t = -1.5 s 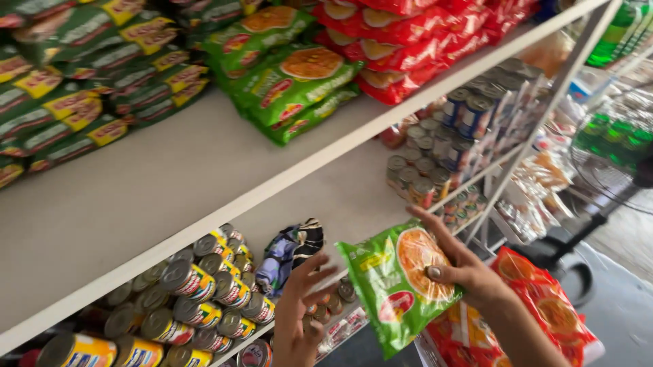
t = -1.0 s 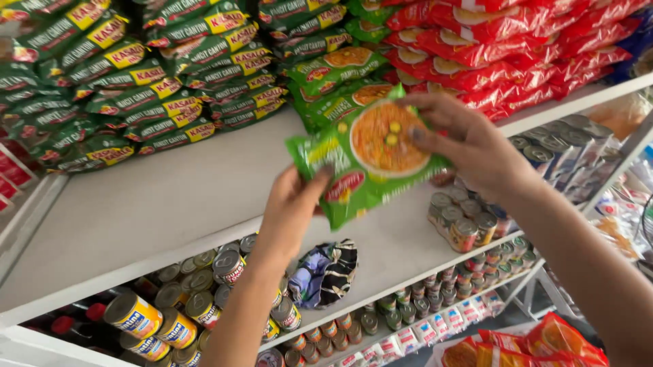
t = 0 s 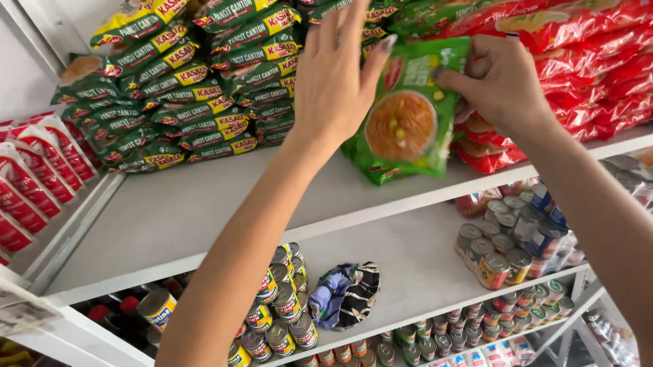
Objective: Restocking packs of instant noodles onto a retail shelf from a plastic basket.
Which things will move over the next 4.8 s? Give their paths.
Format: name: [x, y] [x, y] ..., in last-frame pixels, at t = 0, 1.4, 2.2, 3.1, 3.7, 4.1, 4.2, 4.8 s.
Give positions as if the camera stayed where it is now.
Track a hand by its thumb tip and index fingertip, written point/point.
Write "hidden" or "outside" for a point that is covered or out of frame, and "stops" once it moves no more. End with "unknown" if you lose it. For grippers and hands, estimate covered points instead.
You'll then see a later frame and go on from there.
green instant noodle pack: [410, 107] [381, 104] [382, 110] [415, 77] stops
left hand: [393, 52]/outside [359, 128]/[353, 118] [348, 138]/[356, 88] [346, 129]/[357, 89] [564, 291]/[581, 277] outside outside outside
right hand: [442, 76]/[447, 69] [391, 131]/[376, 106] [399, 136]/[398, 89] [447, 112]/[452, 105] [611, 314]/[601, 289] outside outside outside

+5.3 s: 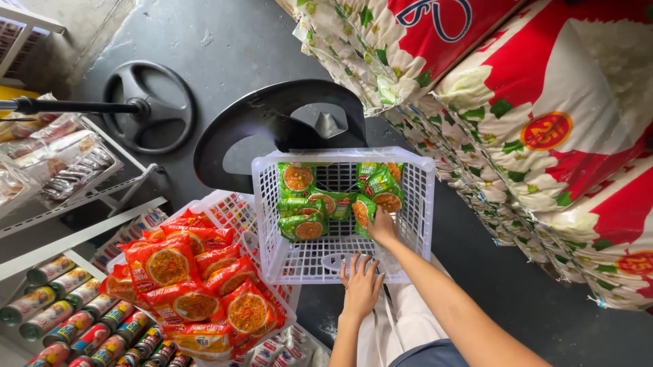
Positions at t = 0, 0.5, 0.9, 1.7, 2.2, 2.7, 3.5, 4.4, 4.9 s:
green instant noodle pack: [364, 214] [362, 226] outside outside outside hidden hidden hidden hidden
left hand: [381, 277]/[376, 262] [327, 270]/[304, 247] outside outside outside unknown
right hand: [369, 220]/[378, 206] [383, 231]/[382, 208] [310, 356]/[297, 335] outside outside unknown

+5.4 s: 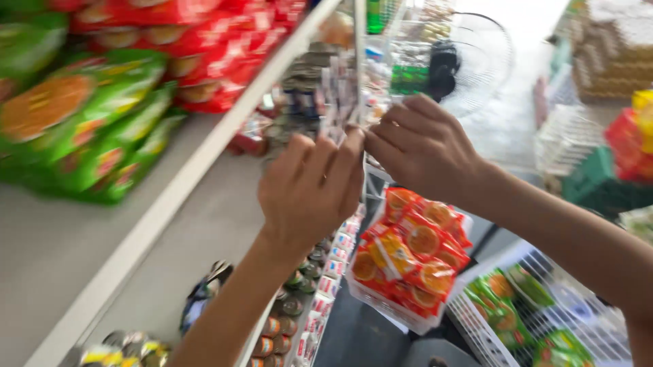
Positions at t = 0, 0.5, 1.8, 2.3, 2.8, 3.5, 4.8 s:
green instant noodle pack with price sticker: hidden [584, 314] [465, 309] [510, 315] [536, 296] [478, 266] [338, 218]
left hand: [352, 147]/[352, 129] [517, 260]/[521, 249] [483, 329]/[480, 322] [512, 290]/[494, 268] [553, 272]/[554, 261] [495, 233]/[476, 234] [326, 248]/[300, 198]
right hand: [379, 151]/[367, 137] [608, 283]/[602, 271] [475, 319]/[477, 317] [533, 336]/[531, 337] [564, 319]/[557, 310] [489, 290]/[461, 276] [381, 223]/[372, 180]

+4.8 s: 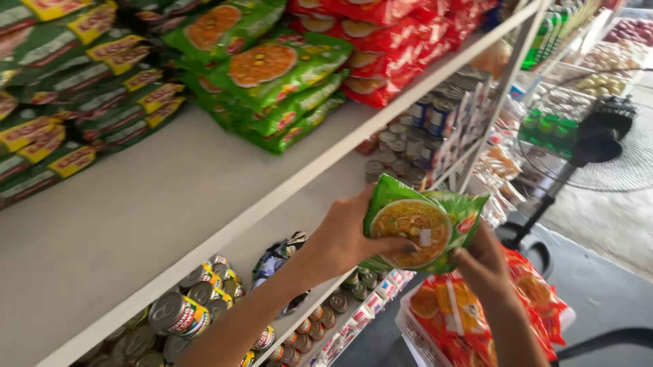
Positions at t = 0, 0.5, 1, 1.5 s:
green instant noodle pack with price sticker: [420, 229] [265, 49] [258, 38] [255, 34]
left hand: [409, 247]/[400, 200] [260, 99]/[178, 17] [221, 51]/[224, 33] [228, 55]/[222, 37]
right hand: [453, 250]/[458, 210] [352, 37]/outside [315, 18]/outside outside

